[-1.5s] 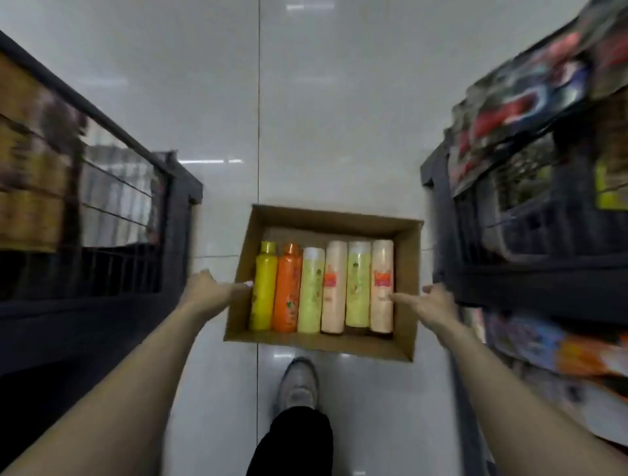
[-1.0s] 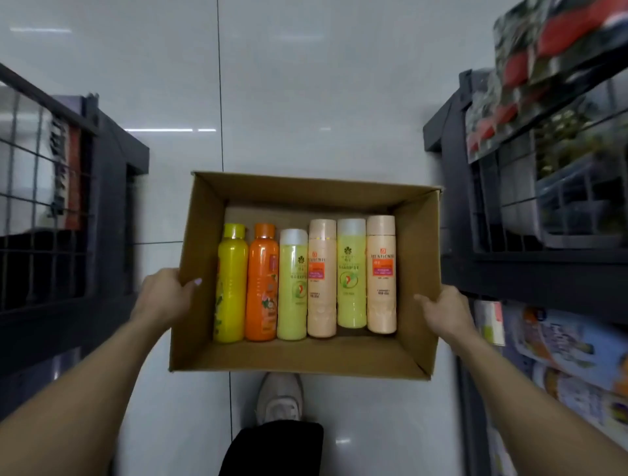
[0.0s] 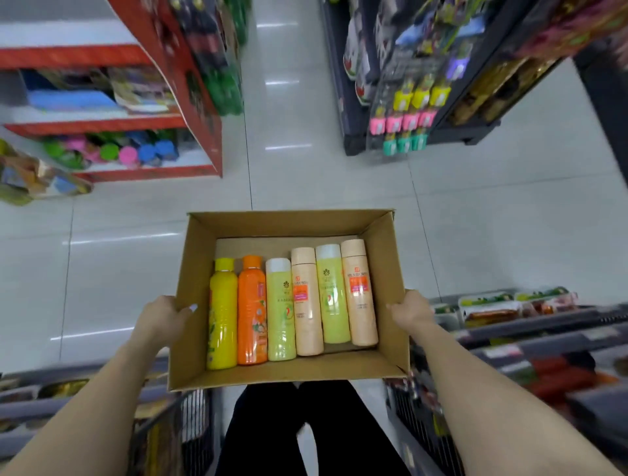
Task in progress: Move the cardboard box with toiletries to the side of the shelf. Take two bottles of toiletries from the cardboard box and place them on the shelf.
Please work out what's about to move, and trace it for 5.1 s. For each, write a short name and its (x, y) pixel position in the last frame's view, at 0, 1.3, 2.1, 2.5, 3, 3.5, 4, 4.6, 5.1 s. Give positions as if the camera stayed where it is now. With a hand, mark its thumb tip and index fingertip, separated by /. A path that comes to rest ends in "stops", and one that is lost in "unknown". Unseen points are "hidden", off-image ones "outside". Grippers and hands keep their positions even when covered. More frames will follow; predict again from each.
open cardboard box: (291, 299) (307, 95) (309, 126) stops
yellow bottle with yellow cap: (223, 314) (274, 78) (291, 124) stops
orange bottle with orange cap: (252, 311) (284, 87) (297, 131) stops
light green bottle with white cap: (281, 309) (295, 93) (304, 80) stops
peach bottle with orange label: (307, 301) (307, 95) (309, 147) stops
light green bottle with white cap: (333, 293) (321, 111) (318, 162) (318, 162) (311, 169) (310, 161) (315, 93) outside outside
peach bottle with orange label: (359, 292) (333, 129) (322, 179) (322, 179) (318, 182) (316, 178) (325, 114) outside outside
left hand: (195, 306)/(181, 323) (271, 61)/(262, 65) (289, 121)/(286, 111) (324, 167)/(326, 161) (324, 169)/(334, 164) (317, 163)/(325, 159) (321, 94)/(331, 93) outside outside
right hand: (390, 303)/(395, 305) (339, 135)/(341, 144) (327, 177)/(338, 181) (317, 174)/(324, 186) (309, 181)/(319, 186) (308, 177)/(319, 181) (312, 117)/(327, 120) outside outside

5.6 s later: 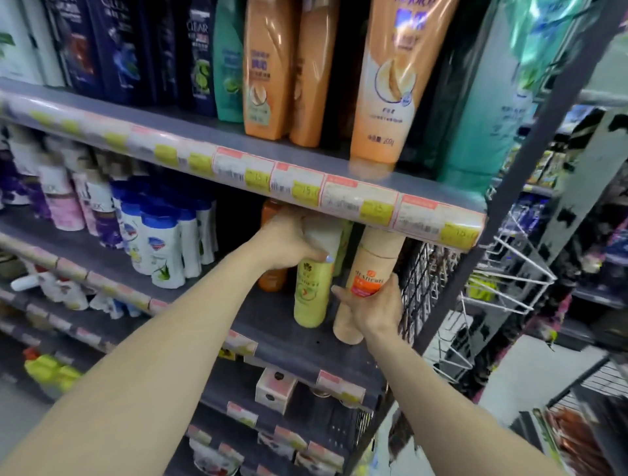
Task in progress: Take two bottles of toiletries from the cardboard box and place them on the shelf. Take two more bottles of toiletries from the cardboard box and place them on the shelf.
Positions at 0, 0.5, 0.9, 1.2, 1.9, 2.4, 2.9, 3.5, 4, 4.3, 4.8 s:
light green bottle with white cap: outside outside outside outside outside outside outside outside outside outside (297, 466)
light green bottle with white cap: (316, 272) (328, 252) (333, 250) (333, 249) (311, 243) stops
peach bottle with orange label: (367, 280) (380, 259) (387, 250) (387, 249) (360, 251) stops
left hand: (331, 260)/(324, 216) (333, 237)/(334, 205) (334, 235)/(334, 206) (333, 235)/(324, 201) (269, 356)/(261, 335) outside outside outside outside outside (300, 452)/(295, 403)
right hand: (332, 288)/(370, 277) (336, 266)/(372, 259) (341, 257)/(377, 249) (341, 258)/(375, 250) (296, 419)/(317, 401) outside outside outside outside outside outside/(365, 453)

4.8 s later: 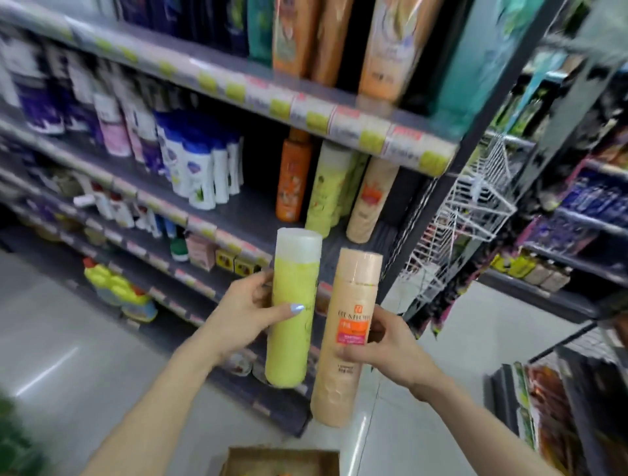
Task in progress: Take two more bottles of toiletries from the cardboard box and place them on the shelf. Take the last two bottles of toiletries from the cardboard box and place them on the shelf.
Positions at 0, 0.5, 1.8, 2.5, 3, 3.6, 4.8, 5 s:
yellow bottle with yellow cap: outside outside outside outside outside outside (207, 193) (221, 170)
orange bottle with orange cap: outside outside outside outside outside outside (259, 216) (254, 184)
light green bottle with white cap: (292, 308) (308, 203) (326, 202) stops
peach bottle with orange label: (346, 338) (351, 220) (370, 208) stops
left hand: (297, 312)/(296, 283) (314, 210)/(312, 185) (295, 226)/(284, 197) outside outside outside (226, 197)/(210, 180) (240, 173)/(223, 154)
right hand: (339, 356)/(343, 324) (340, 233)/(356, 220) (334, 239)/(370, 226) outside outside outside (249, 222)/(264, 199) (241, 189)/(258, 168)

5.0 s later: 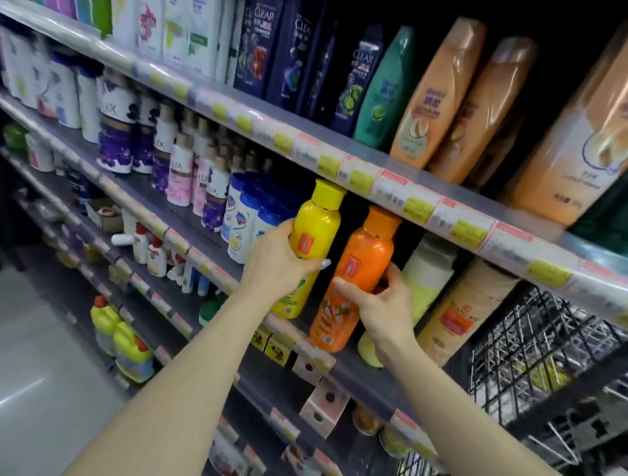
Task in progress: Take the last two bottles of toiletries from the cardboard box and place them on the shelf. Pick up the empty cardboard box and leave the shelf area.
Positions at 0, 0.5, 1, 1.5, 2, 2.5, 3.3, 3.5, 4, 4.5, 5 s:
yellow bottle with yellow cap: (307, 249) (322, 252) (324, 247) (323, 249) (315, 289) hidden hidden hidden hidden hidden hidden
orange bottle with orange cap: (354, 280) (359, 276) (361, 270) (362, 270) (355, 298) hidden hidden hidden hidden hidden hidden
left hand: (334, 260)/(314, 233) (341, 260)/(319, 245) (339, 254)/(315, 232) (336, 263)/(316, 233) (268, 459)/(269, 446) outside outside outside outside outside unknown
right hand: (335, 281)/(361, 260) (344, 271)/(376, 251) (352, 269)/(385, 256) (340, 291)/(379, 289) outside outside outside outside outside unknown

